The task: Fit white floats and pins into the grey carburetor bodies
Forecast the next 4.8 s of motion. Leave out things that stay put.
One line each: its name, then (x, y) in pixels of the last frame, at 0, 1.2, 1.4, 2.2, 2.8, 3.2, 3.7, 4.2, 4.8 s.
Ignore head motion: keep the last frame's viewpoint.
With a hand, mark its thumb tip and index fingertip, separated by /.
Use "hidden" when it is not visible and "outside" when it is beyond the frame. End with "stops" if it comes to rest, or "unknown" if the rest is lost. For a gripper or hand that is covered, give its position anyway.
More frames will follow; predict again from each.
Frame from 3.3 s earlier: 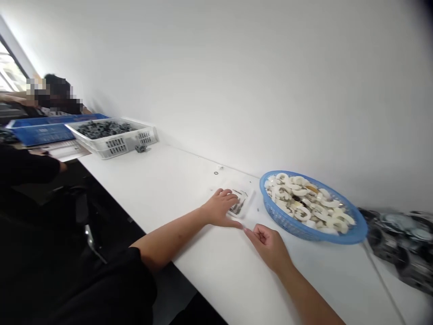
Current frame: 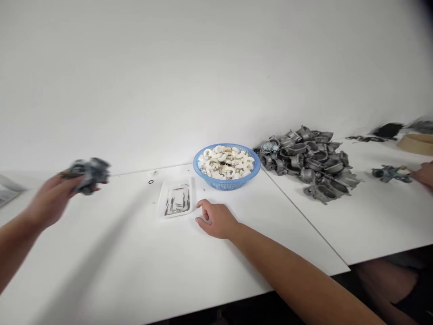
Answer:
grey carburetor body: (90, 175) (231, 210) (231, 205) (229, 208) (218, 208) (220, 208) (220, 210) stops
white plastic float: hidden hidden hidden hidden hidden hidden (239, 158) (221, 202) (224, 204)
left hand: (101, 173)/(106, 175) (232, 207)/(228, 207) (231, 211)/(227, 200) (229, 218)/(222, 204) (222, 221)/(218, 205) (216, 214)/(219, 198) (212, 215)/(219, 201) (227, 229)/(218, 201) (222, 225)/(221, 205)
right hand: (198, 220)/(197, 209) (235, 227)/(235, 204) (234, 222)/(237, 203) (235, 226)/(233, 204) (236, 157)/(234, 155) (237, 166)/(238, 165) (238, 162)/(237, 161) (225, 213)/(222, 193) (227, 213)/(219, 198)

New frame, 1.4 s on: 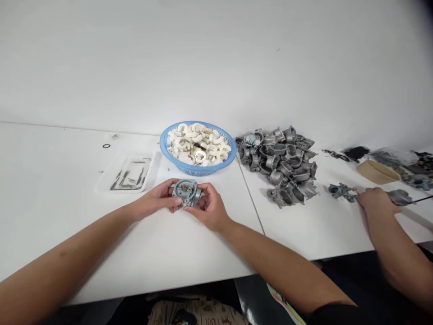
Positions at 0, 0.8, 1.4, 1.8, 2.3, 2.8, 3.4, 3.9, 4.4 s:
grey carburetor body: (187, 193) (185, 196) (175, 193) (178, 193) (178, 194) (175, 197) stops
white plastic float: hidden hidden hidden hidden (212, 144) (171, 189) stops
left hand: (182, 200)/(186, 186) (182, 206)/(180, 188) (172, 207)/(175, 189) (169, 199)/(180, 182) (165, 198)/(179, 185) (175, 217)/(177, 184) (172, 211)/(179, 190) stops
right hand: (183, 212)/(195, 191) (185, 215)/(192, 191) (210, 141)/(209, 138) (210, 152)/(211, 151) (209, 148)/(209, 146) (171, 203)/(176, 180) (176, 202)/(172, 184) (172, 199)/(171, 184) (173, 202)/(174, 184)

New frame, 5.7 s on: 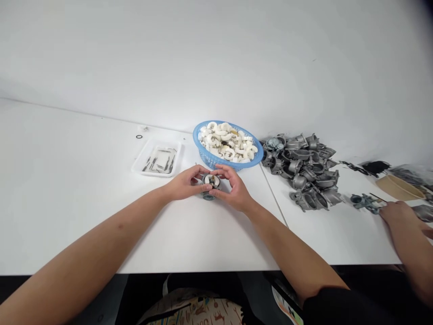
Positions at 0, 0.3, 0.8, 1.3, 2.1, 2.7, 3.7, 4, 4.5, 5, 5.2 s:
grey carburetor body: (210, 187) (210, 186) (208, 188) (209, 185) (210, 186) (212, 191) (207, 183) (203, 177) stops
white plastic float: (212, 181) (213, 179) (211, 184) (212, 180) (212, 180) hidden (210, 177) (205, 172) stops
thin metal pin: hidden hidden hidden hidden (157, 148) hidden (219, 181) (216, 179) stops
left hand: (212, 186)/(211, 175) (210, 178)/(209, 168) (155, 163)/(159, 156) (160, 171)/(159, 169) (163, 153)/(163, 152) (217, 180)/(218, 183) (212, 196)/(212, 169) (209, 190)/(209, 164) (207, 181)/(205, 167) (208, 182)/(206, 170) (208, 183)/(206, 171)
right hand: (210, 192)/(216, 166) (210, 192)/(212, 173) (209, 195)/(211, 177) (210, 191)/(212, 174) (210, 191)/(212, 173) (210, 190)/(215, 184) (223, 182)/(219, 181) (219, 179)/(217, 179) stops

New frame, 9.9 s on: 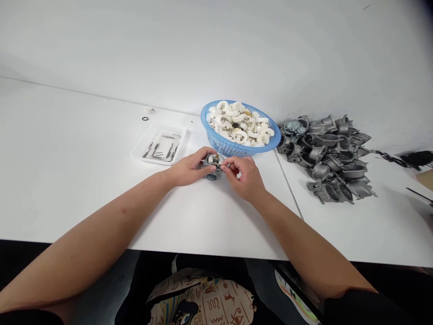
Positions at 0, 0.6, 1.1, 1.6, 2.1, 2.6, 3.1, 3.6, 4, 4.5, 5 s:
grey carburetor body: (212, 166) (212, 165) (211, 165) (212, 165) (213, 165) (216, 164) (218, 170) (236, 180) (229, 183) (233, 184) (226, 184)
white plastic float: (214, 160) (214, 159) (213, 159) (213, 159) (213, 159) (216, 160) (219, 166) (238, 175) (234, 178) (235, 176) (230, 179)
left hand: (216, 167)/(217, 155) (217, 166)/(214, 156) (215, 166)/(215, 156) (217, 166)/(216, 157) (217, 167)/(216, 157) (217, 168)/(214, 154) (221, 173)/(218, 155) (228, 185)/(224, 162) (229, 185)/(242, 177) (229, 186)/(241, 187) (228, 186)/(241, 174)
right hand: (223, 166)/(223, 168) (223, 166)/(222, 168) (223, 166)/(222, 168) (224, 165)/(223, 168) (223, 168)/(223, 168) (211, 179)/(224, 148) (213, 184)/(221, 154) (229, 195)/(235, 175) (222, 193)/(221, 170) (221, 194)/(226, 177) (219, 193)/(227, 177)

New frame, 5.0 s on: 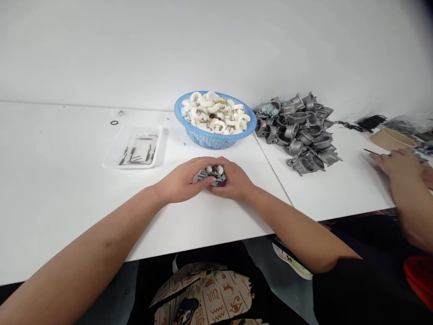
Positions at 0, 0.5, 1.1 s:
left hand: (213, 177)/(223, 163) (212, 175)/(218, 164) (213, 181)/(213, 146)

